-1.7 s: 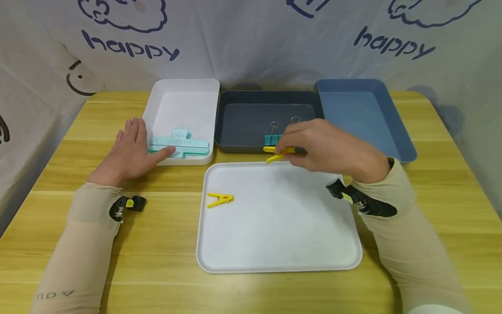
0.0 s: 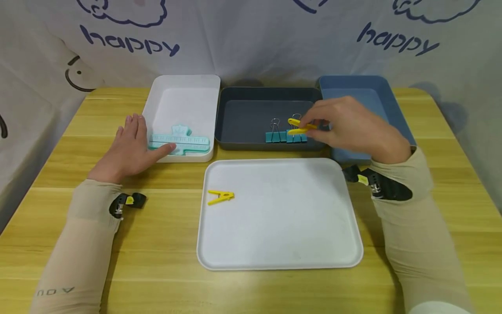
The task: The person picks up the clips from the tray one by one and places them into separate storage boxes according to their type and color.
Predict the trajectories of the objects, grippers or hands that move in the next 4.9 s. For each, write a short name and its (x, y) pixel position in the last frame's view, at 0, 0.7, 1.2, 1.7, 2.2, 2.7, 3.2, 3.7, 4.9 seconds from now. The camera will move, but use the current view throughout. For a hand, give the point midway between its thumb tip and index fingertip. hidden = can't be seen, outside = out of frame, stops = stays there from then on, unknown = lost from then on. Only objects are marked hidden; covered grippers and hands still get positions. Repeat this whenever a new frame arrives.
yellow clothespin: (302, 127) (311, 121) (313, 120) (317, 117) (320, 115) (324, 114) (328, 112) (331, 115) (338, 117)
right hand: (301, 135) (307, 128) (310, 127) (314, 124) (317, 122) (321, 122) (324, 121) (327, 123) (335, 124)

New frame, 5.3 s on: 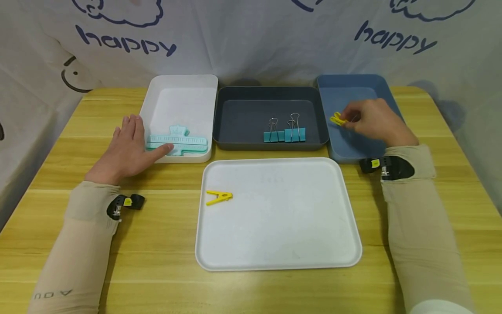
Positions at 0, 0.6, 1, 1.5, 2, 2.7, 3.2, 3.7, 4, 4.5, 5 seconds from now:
right hand: (336, 125) (336, 129) (337, 129) (337, 130) (336, 129) (335, 129) (335, 125) (331, 121) (328, 120) (324, 118) (321, 118)

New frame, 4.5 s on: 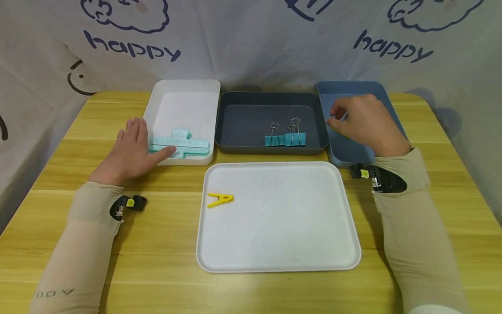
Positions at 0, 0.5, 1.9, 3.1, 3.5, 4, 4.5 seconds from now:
right hand: (324, 123) (321, 123) (305, 129) (289, 139) (283, 145) (275, 150) (265, 158)

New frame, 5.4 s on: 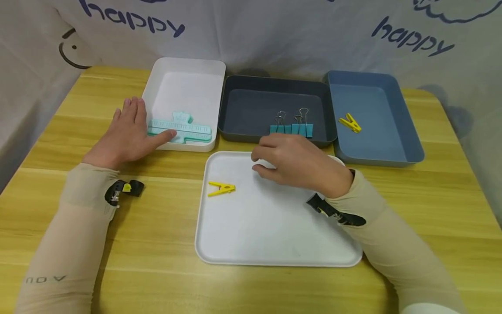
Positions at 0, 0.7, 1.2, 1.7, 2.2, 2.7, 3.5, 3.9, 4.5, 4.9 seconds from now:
right hand: (254, 168) (244, 179) (235, 185) (227, 190) (228, 190) (228, 191) (230, 190) (230, 192) (230, 191) (226, 192)

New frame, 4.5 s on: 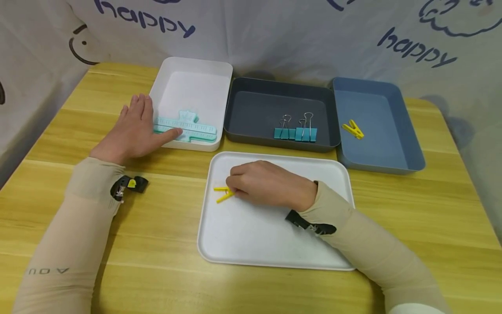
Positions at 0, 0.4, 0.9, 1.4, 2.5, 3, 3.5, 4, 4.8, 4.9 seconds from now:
yellow clothespin: (227, 193) (228, 192) (229, 195) (231, 196) (232, 198) (231, 197) (232, 197) (233, 193) (237, 185) (238, 184)
right hand: (234, 191) (231, 191) (231, 192) (234, 192) (232, 194) (231, 194) (233, 193) (235, 189) (239, 183) (240, 182)

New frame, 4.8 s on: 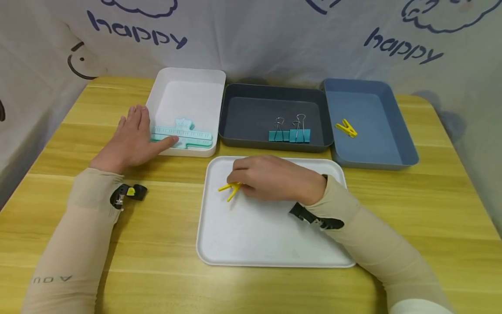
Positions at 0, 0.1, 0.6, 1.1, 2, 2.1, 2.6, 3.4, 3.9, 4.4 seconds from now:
yellow clothespin: (233, 188) (234, 187) (237, 181) (241, 176) (249, 166) (251, 164) (255, 160) (261, 152) (268, 145) (275, 138)
right hand: (235, 186) (236, 185) (240, 180) (243, 175) (251, 168) (252, 167) (255, 164) (262, 155) (268, 150) (274, 144)

